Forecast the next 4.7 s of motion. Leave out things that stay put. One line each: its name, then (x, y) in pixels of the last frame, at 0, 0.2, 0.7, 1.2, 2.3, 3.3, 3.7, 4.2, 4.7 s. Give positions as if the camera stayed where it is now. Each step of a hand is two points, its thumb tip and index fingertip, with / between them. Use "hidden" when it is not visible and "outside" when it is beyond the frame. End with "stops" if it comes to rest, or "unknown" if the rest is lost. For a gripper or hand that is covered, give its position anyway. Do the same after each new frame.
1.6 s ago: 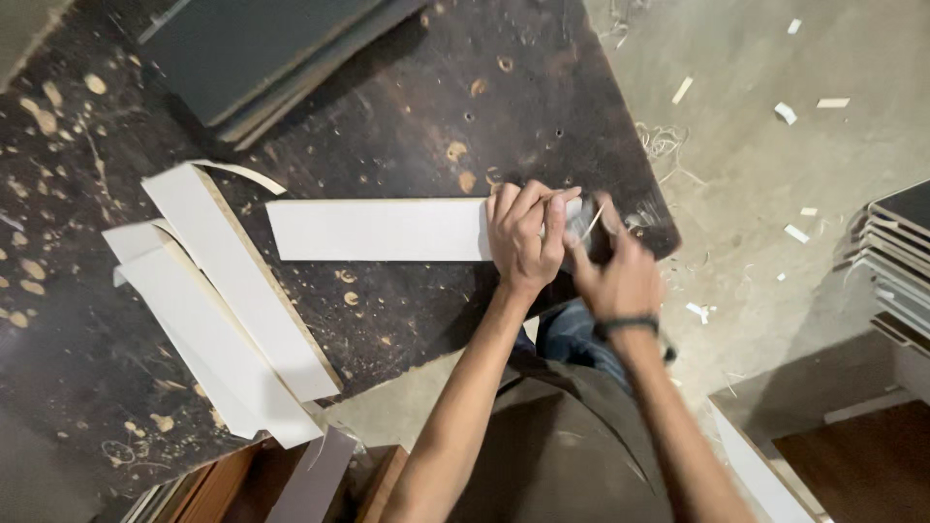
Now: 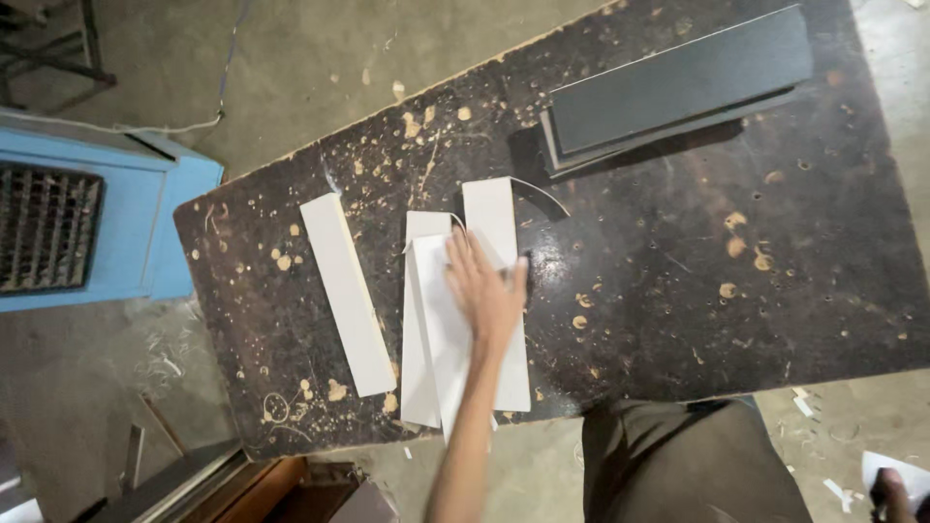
white and dark gray laminated board: (500, 291) (499, 283) (718, 345) (798, 367) (851, 355) (752, 366) (699, 374) (640, 377) (665, 362)
metal scraper blade with black handle: (889, 491) (881, 512) (863, 521) (847, 415) (891, 389) (875, 371) (884, 415) (565, 310) (822, 358)
left hand: (513, 264)/(458, 240) (558, 241)/(488, 226) (742, 360)/(765, 309) (839, 321)/(830, 306) (887, 313)/(889, 304) (656, 353)/(622, 333) (593, 339)/(563, 337) (549, 348)/(548, 328) (599, 316)/(538, 340)
right hand: (869, 469)/(882, 486) (861, 479)/(870, 497) (861, 484)/(887, 481) (901, 392)/(844, 388) (866, 388)/(919, 371) (851, 380)/(855, 330) (887, 433)/(876, 381) (574, 346)/(569, 318) (781, 367)/(854, 330)

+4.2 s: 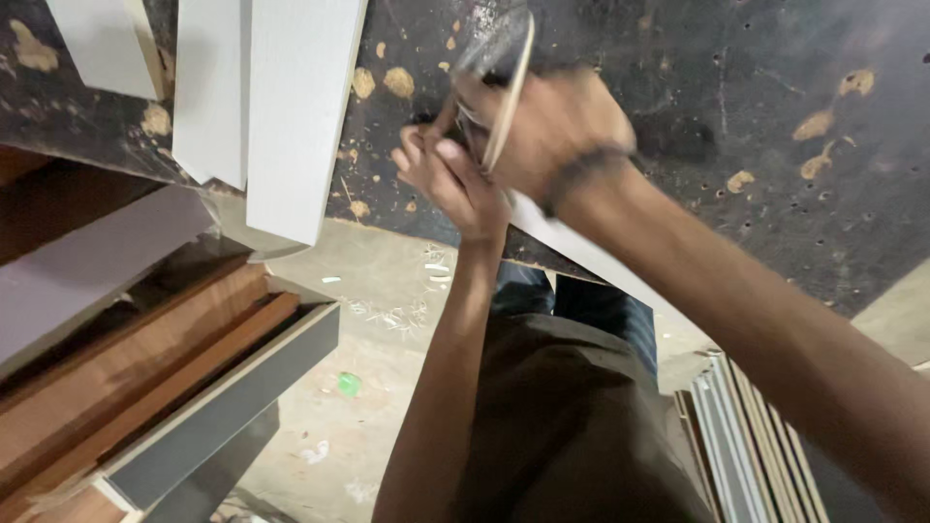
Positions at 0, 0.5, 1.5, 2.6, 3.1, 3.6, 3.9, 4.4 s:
white and dark gray laminated board: (578, 247) (616, 223) (822, 275) (748, 278) (802, 293) (807, 307) (703, 219) (740, 217)
metal scraper blade with black handle: (497, 80) (799, 275) (791, 493) (705, 379) (710, 437) (764, 438) (772, 391) (779, 367)
left hand: (444, 144)/(454, 104) (553, 115)/(429, 122) (758, 345)/(809, 370) (680, 346)/(787, 334) (740, 371)/(854, 346) (889, 257)/outside (757, 30)/outside (800, 22)/outside
right hand: (489, 154)/(498, 99) (742, 270)/(865, 255) (845, 501)/(786, 475) (761, 379)/(721, 357) (700, 431)/(720, 439) (795, 440)/(767, 424) (764, 387)/(804, 371) (753, 356)/(772, 316)

